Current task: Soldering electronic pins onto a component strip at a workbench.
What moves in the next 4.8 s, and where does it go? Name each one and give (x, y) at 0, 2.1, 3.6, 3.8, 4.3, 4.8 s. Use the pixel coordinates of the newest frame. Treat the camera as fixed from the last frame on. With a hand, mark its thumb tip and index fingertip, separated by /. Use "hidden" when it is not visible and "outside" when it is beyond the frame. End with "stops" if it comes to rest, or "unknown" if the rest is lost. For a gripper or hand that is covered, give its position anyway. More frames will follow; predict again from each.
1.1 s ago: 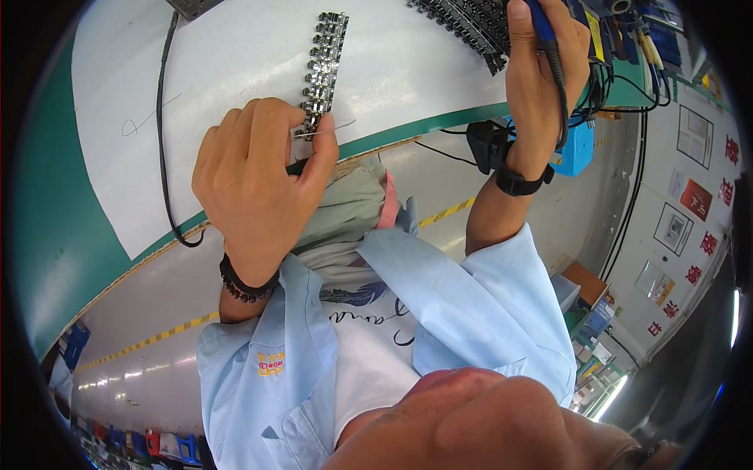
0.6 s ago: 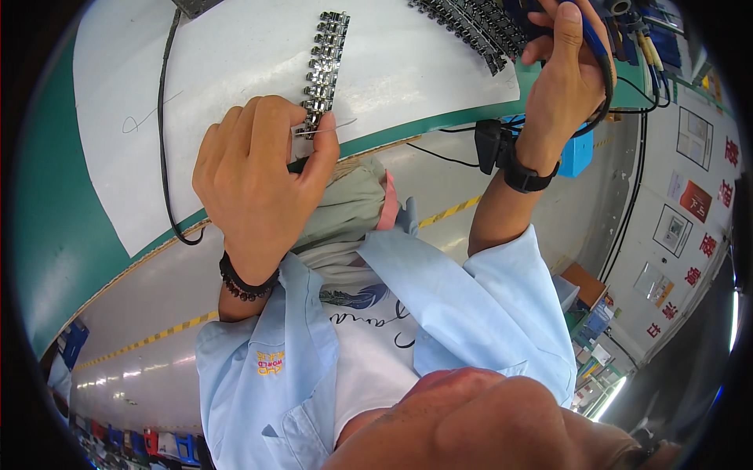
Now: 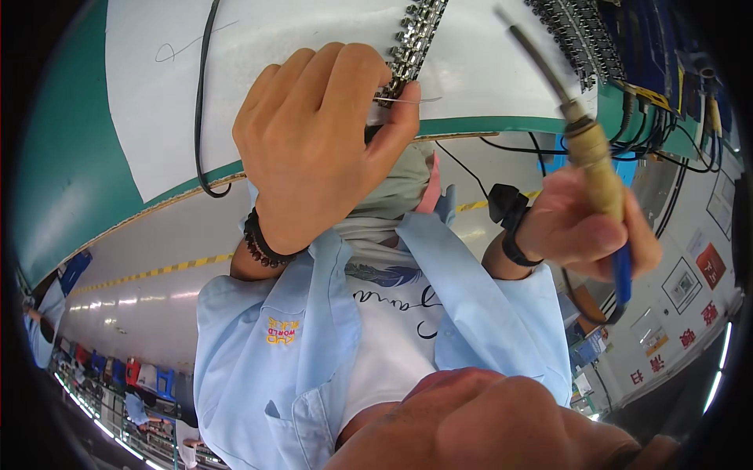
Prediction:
soldering iron with blue and tan handle: (589, 149) (556, 113) (571, 95) (602, 103) (682, 79) (645, 89)
right hand: (629, 226)/(636, 179) (614, 173)/(617, 133) (641, 138)/(622, 103) (668, 165)/(649, 125) (691, 110)/(691, 98) (652, 75)/(660, 59)

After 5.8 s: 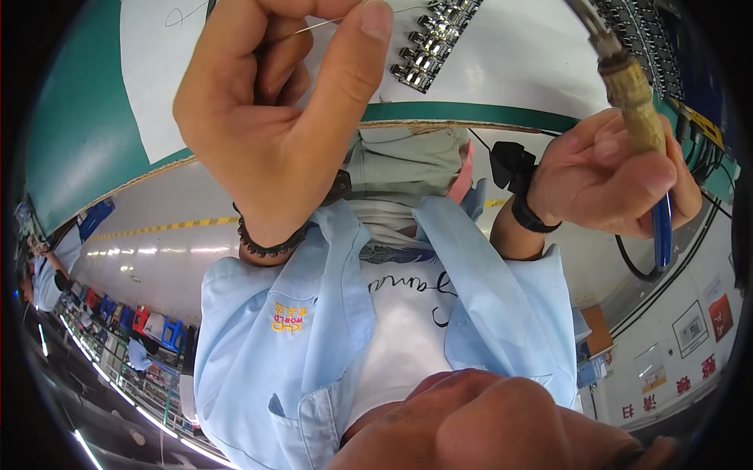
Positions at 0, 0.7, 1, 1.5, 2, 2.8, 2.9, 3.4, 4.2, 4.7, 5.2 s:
soldering iron with blue and tan handle: (633, 103) (582, 125) (583, 118) (583, 115) (603, 134) (602, 119) (602, 115) (599, 105) (611, 124) (627, 114) (662, 66)
thin solder wire: hidden hidden hidden hidden hidden hidden hidden (357, 9) (312, 13) hidden hidden
right hand: (656, 180)/(673, 158) (609, 183)/(644, 160) (595, 177)/(647, 149) (639, 179)/(640, 155) (631, 208)/(643, 169) (629, 192)/(655, 160) (637, 185)/(656, 155) (674, 179)/(650, 140) (675, 199)/(653, 159) (673, 199)/(671, 157) (668, 162)/(689, 139)

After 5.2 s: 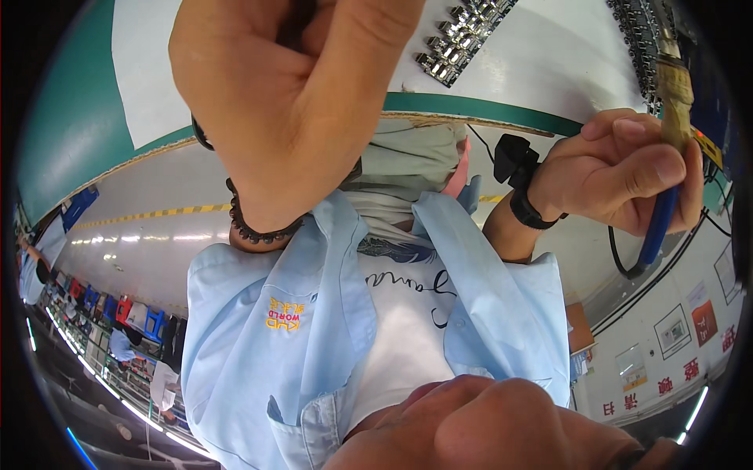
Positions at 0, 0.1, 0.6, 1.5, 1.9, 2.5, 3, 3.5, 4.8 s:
soldering iron with blue and tan handle: (674, 89) (673, 84) (634, 132) (597, 158) (622, 150) (628, 145) (605, 148) (599, 127) (623, 129)
metal component strip with pins: (480, 16) (480, 16) (480, 16) (489, 11) (491, 1) (504, 6) stops
thin solder wire: hidden hidden (388, 45) (425, 58) (431, 52) (412, 33) (391, 14) (382, 11) (387, 15)
left hand: (417, 40)/(380, 17) (408, 47)/(371, 23) (437, 66)/(425, 12) (438, 80)/(432, 34) (447, 72)/(438, 25) (385, 15)/(357, 20) (399, 17)/(366, 16) (416, 14)/(381, 6) (424, 22)/(395, 10)
right hand: (672, 176)/(691, 156) (669, 161)/(689, 145) (653, 232)/(667, 168) (630, 263)/(637, 194) (658, 249)/(658, 190) (653, 238)/(660, 183) (631, 233)/(649, 192) (610, 221)/(662, 173) (669, 191)/(668, 156)

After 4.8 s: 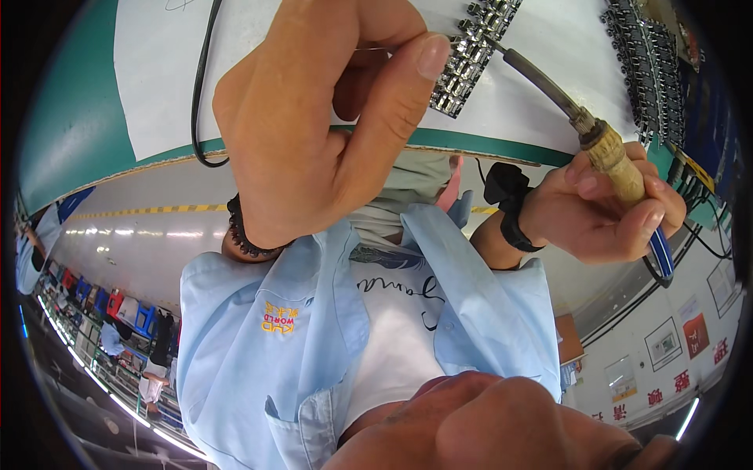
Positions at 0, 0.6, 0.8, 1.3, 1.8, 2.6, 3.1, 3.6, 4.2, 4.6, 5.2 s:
soldering iron with blue and tan handle: (608, 155) (599, 144) (598, 143) (599, 140) (593, 180) (576, 163) (589, 173) (585, 158) (584, 149) (606, 162) (610, 152)
metal component strip with pins: (476, 43) (476, 43) (476, 43) (476, 43) (476, 43) (476, 43) (476, 43) (476, 43) (476, 43) (476, 43) (468, 23)
thin solder wire: (382, 49) (381, 55) (382, 55) (375, 50) (393, 56) (396, 57) (398, 58) (401, 53) (407, 52) (366, 38) (412, 51)
left hand: (416, 57)/(389, 45) (432, 60)/(403, 51) (438, 59)/(408, 49) (412, 32)/(386, 27) (442, 62)/(411, 54) unknown
right hand: (650, 216)/(652, 181) (655, 202)/(652, 166) (652, 199)/(644, 164) (653, 197)/(646, 163) (638, 257)/(641, 212) (636, 236)/(610, 200) (631, 255)/(637, 206) (631, 236)/(639, 189) (642, 219)/(641, 178) (642, 225)/(647, 191) (655, 215)/(651, 178)

